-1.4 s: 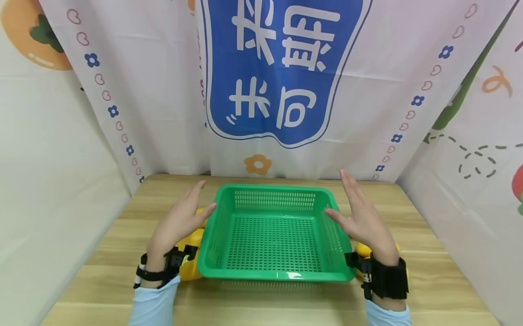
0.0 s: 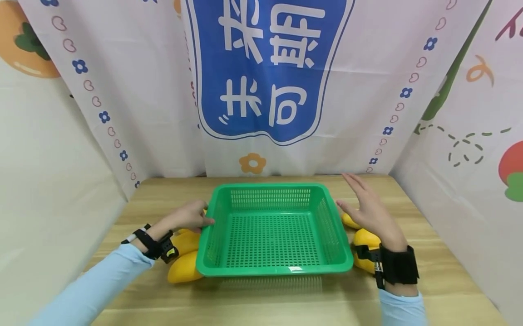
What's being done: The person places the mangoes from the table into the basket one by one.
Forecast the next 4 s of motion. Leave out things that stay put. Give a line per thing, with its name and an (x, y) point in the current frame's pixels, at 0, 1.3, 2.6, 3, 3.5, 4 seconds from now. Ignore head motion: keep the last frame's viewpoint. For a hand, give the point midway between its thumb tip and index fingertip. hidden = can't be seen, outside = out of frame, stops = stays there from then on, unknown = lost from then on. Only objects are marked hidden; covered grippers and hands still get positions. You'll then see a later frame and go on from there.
yellow mango: (351, 220) (359, 218) (357, 212) (352, 205) (350, 190) (330, 185)
right hand: (333, 187) (352, 214) (341, 213) (338, 203) (339, 191) (320, 184)

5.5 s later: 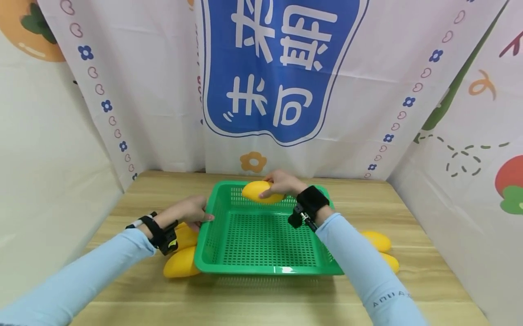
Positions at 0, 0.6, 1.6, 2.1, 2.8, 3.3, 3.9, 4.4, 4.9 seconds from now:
yellow mango: (262, 192) (249, 210) stops
right hand: (254, 194) (241, 208) (235, 207) (247, 190) (305, 190) (344, 207) (360, 232) (360, 238) (360, 241)

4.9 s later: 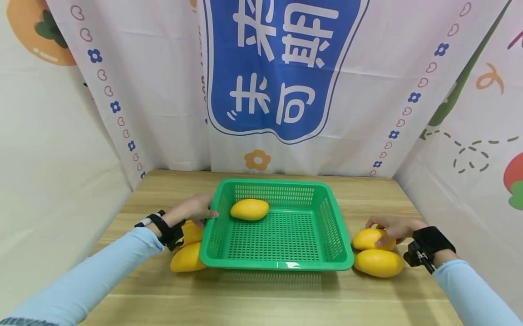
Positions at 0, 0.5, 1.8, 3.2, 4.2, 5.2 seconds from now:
yellow mango: (373, 240) (375, 236) (364, 206) (300, 190) (265, 199) (248, 217)
right hand: (363, 238) (366, 236) (355, 203) (293, 190) (258, 199) (239, 216)

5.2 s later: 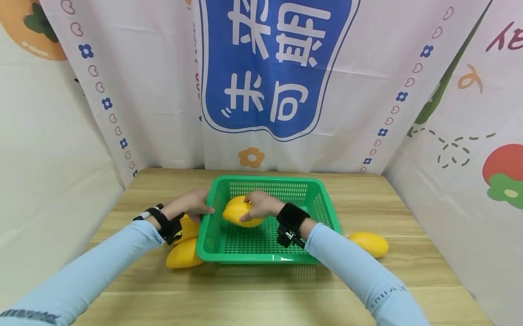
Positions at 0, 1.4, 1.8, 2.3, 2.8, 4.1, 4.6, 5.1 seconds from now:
yellow mango: (244, 213) (241, 224) stops
right hand: (235, 212) (232, 224) (231, 219) (238, 205) (245, 201) (322, 181) (339, 197) (350, 215)

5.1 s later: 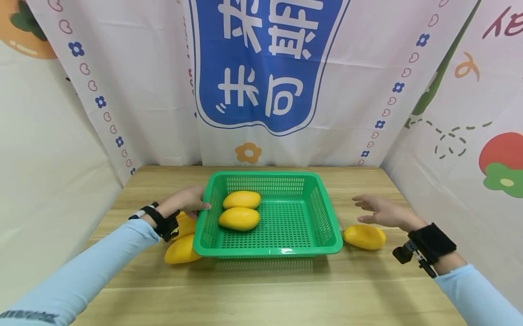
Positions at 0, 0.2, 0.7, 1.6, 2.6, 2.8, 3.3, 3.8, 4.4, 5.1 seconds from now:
yellow mango: (364, 236) (364, 236) (365, 238) (364, 241) (365, 220) (368, 216) (360, 204) (343, 200) (322, 199) (294, 203)
right hand: (346, 209) (350, 220) (355, 234) (352, 239) (352, 216) (354, 211) (346, 199) (331, 196) (309, 195) (283, 202)

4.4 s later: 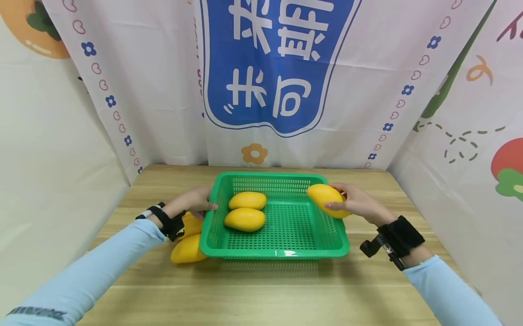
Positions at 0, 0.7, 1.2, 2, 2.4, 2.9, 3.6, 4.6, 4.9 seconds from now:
yellow mango: (329, 201) (301, 205) (280, 208) (257, 220) (249, 222) (243, 232) (240, 239) (245, 238) (245, 238)
right hand: (316, 197) (290, 203) (268, 207) (247, 215) (239, 217) (232, 227) (228, 238) (230, 222) (247, 195)

